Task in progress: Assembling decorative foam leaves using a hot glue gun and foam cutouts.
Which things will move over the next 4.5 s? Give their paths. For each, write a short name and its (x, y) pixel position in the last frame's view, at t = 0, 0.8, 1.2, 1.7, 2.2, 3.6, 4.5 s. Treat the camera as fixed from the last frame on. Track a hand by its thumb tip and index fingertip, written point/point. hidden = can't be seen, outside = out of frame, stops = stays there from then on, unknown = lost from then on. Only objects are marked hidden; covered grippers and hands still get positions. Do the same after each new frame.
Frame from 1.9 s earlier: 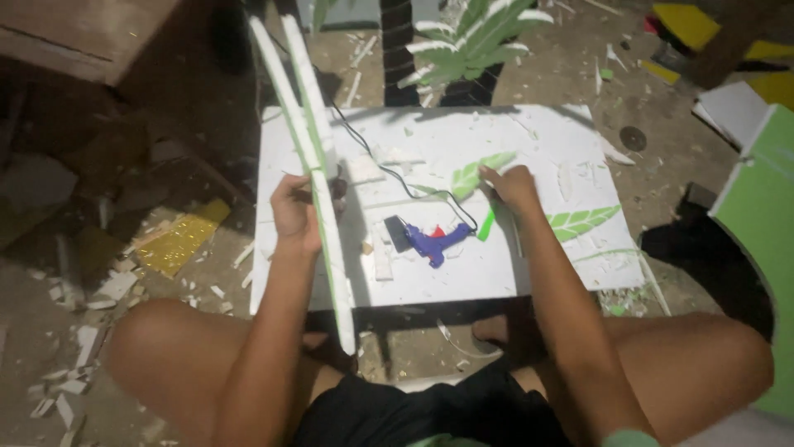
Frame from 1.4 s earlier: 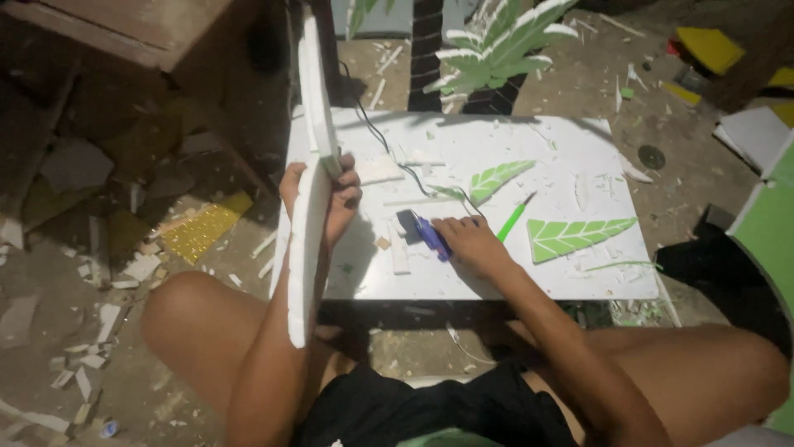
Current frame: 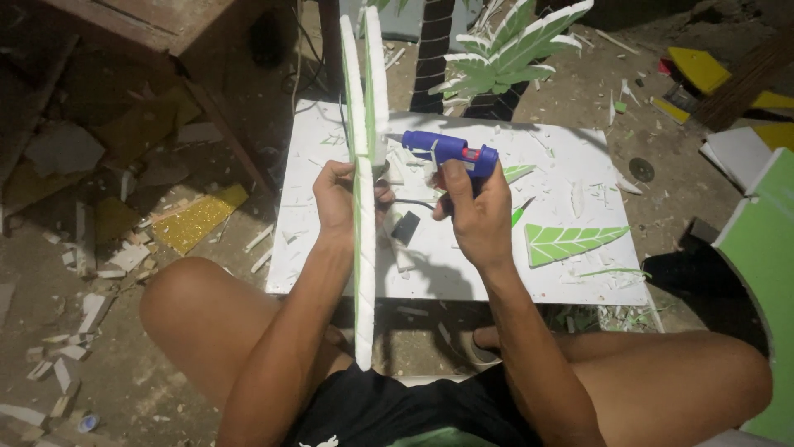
green foam leaf cluster: (362, 168) (361, 166) (359, 167) (357, 171) (358, 170) (288, 110) (366, 132)
small green foam leaf: (514, 173) (514, 173) (514, 173) (514, 173) (514, 173) (514, 173) (515, 72)
blue hot glue gun: (453, 154) (449, 163) (443, 171) (433, 180) (436, 179) (465, 235) (454, 235)
left hand: (352, 162)/(368, 163) (352, 161)/(368, 162) (354, 161)/(372, 164) (354, 164)/(373, 163) (354, 168)/(374, 162) (293, 126)/(281, 116) (378, 170)/(379, 141)
right hand: (451, 157)/(447, 166) (450, 172)/(448, 182) (443, 178)/(444, 190) (438, 186)/(437, 200) (443, 185)/(439, 198) (474, 208)/(471, 227) (494, 116)/(495, 90)

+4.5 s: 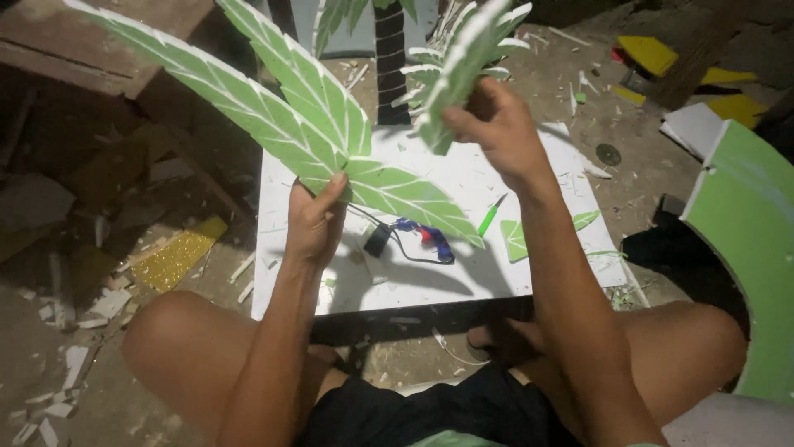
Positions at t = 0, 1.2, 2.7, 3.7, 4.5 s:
small green foam leaf: (459, 75) (427, 86) (424, 89) (422, 108) (416, 99)
left hand: (345, 182)/(343, 154) (351, 179)/(348, 167) (341, 176)/(314, 153) (343, 174)/(321, 155) (337, 174)/(321, 152)
right hand: (447, 118)/(446, 93) (413, 120)/(442, 107) (411, 113)/(416, 101) (399, 136)/(405, 112) (400, 148)/(402, 111)

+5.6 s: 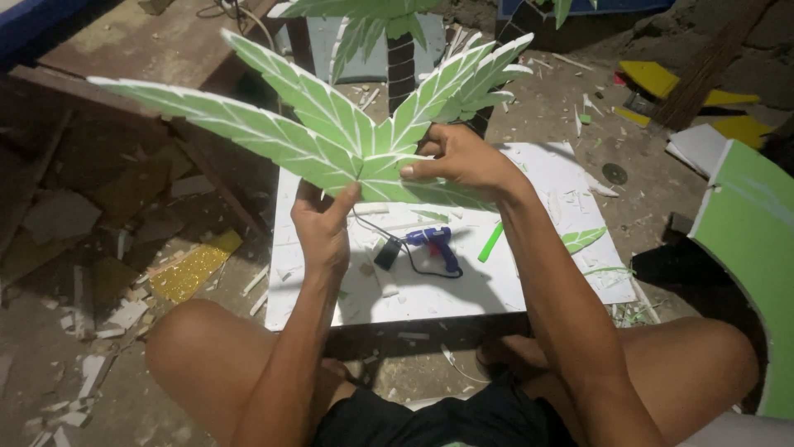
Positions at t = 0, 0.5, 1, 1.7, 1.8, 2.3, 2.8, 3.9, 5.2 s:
green foam leaf cluster: (344, 151) (343, 150) (286, 147) (351, 163) (346, 168) (344, 164) (341, 165) (353, 164) (303, 155)
small green foam leaf: (422, 106) (421, 108) (347, 79) (402, 101) (396, 101) (397, 93) (397, 88) (416, 102) (356, 98)
left hand: (363, 188)/(328, 157) (359, 188)/(328, 159) (315, 171)/(303, 166) (345, 167)/(349, 189) (363, 174)/(352, 179) (364, 177)/(351, 172) (360, 176)/(346, 168) (378, 188)/(338, 173) (323, 166)/(311, 161)
right hand: (402, 181)/(403, 151) (402, 181)/(403, 150) (506, 126)/(506, 126) (405, 185)/(407, 178) (400, 185)/(404, 175) (390, 190)/(403, 171) (387, 189)/(403, 166) (388, 194)/(395, 182) (397, 227)/(400, 225)

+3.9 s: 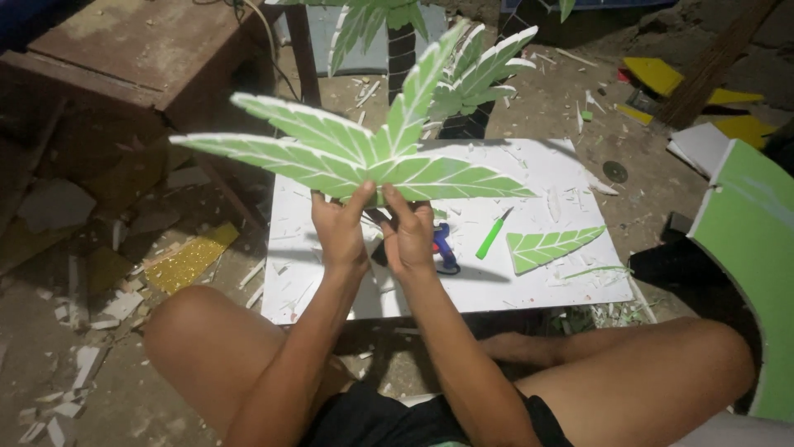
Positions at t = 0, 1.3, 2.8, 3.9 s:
green foam leaf cluster: (351, 159) (300, 149) (328, 172) (331, 162)
small green foam leaf: (416, 97) (354, 91) (410, 123) (411, 115)
left hand: (375, 184)/(336, 168) (320, 160)/(309, 155) (315, 168)/(292, 171) (343, 176)/(311, 168)
right hand: (386, 191)/(394, 178) (395, 223)/(398, 222) (366, 200)/(365, 189) (374, 192)/(371, 188)

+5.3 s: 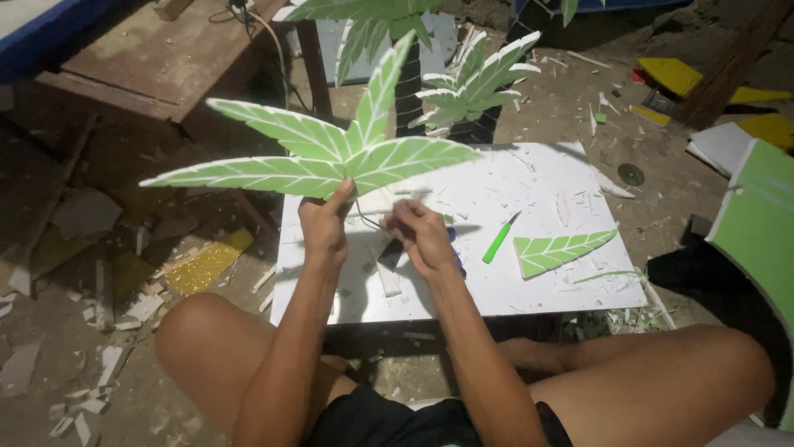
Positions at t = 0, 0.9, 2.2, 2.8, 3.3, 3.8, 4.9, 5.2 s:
green foam leaf cluster: (325, 161) (333, 166) (357, 179) (322, 173) (266, 168) (269, 164) hidden hidden
small green foam leaf: (377, 99) (404, 126) (452, 156) (408, 129) (341, 104) (344, 89) hidden hidden
wide-based green foam leaf: (557, 251) (551, 257) (416, 130) (359, 109) (284, 100) (277, 76) hidden hidden
left hand: (351, 185)/(333, 178) (342, 186)/(340, 186) (384, 201)/(383, 195) (359, 191)/(347, 185) (304, 173)/(303, 180) (308, 175)/(304, 174) outside (423, 16)/(411, 2)
right hand: (397, 204)/(396, 207) (564, 247)/(580, 257) (435, 95)/(439, 67) (473, 96)/(481, 69) (433, 235)/(432, 252) (412, 262)/(411, 258) (501, 244)/(495, 248) (509, 231)/(501, 251)

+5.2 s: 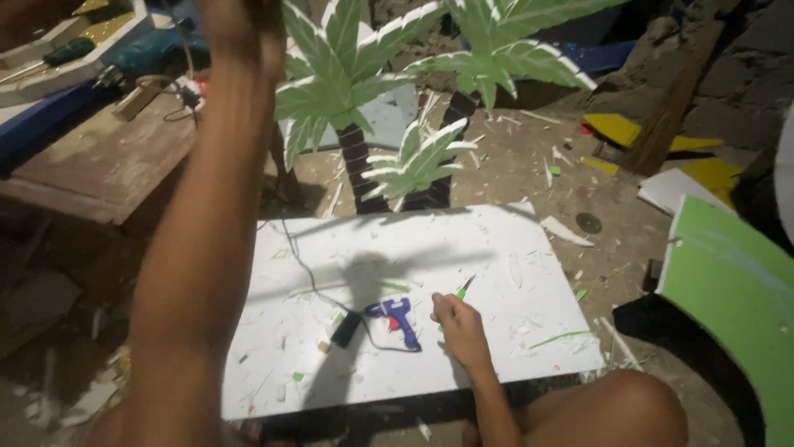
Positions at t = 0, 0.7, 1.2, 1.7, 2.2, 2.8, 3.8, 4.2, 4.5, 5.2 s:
green foam leaf cluster: hidden (273, 286) (266, 284) (280, 275) (293, 273) (289, 269) (278, 270) (241, 266) (234, 269) (253, 271)
small green foam leaf: hidden (347, 226) (343, 229) (359, 227) (379, 220) (377, 211) (357, 228) (331, 211) (327, 215) (345, 227)
wide-based green foam leaf: hidden (292, 221) (293, 223) (309, 220) (326, 219) (323, 219) (319, 223) (283, 212) (273, 216) (310, 214)
green craft knife: (462, 292) (462, 292) (462, 292) (462, 292) (462, 292) (462, 292) (462, 292) (462, 292) (449, 284) (280, 295)
left hand: (300, 125)/(291, 111) (310, 290)/(299, 288) (301, 280)/(292, 277) (315, 281)/(307, 276) (307, 284)/(310, 273) (304, 291)/(305, 286) (295, 273)/(292, 272) (256, 268)/(255, 268) (243, 280)/(240, 281) (278, 274)/(264, 264)
right hand: (437, 301)/(433, 321) (365, 319)/(374, 319) (427, 316)/(432, 327) (362, 282)/(370, 268) (328, 263)/(348, 244) (333, 253)/(344, 242) (362, 266)/(369, 255) (439, 321)/(446, 325) (443, 300)/(457, 303) (301, 309)/(300, 289)

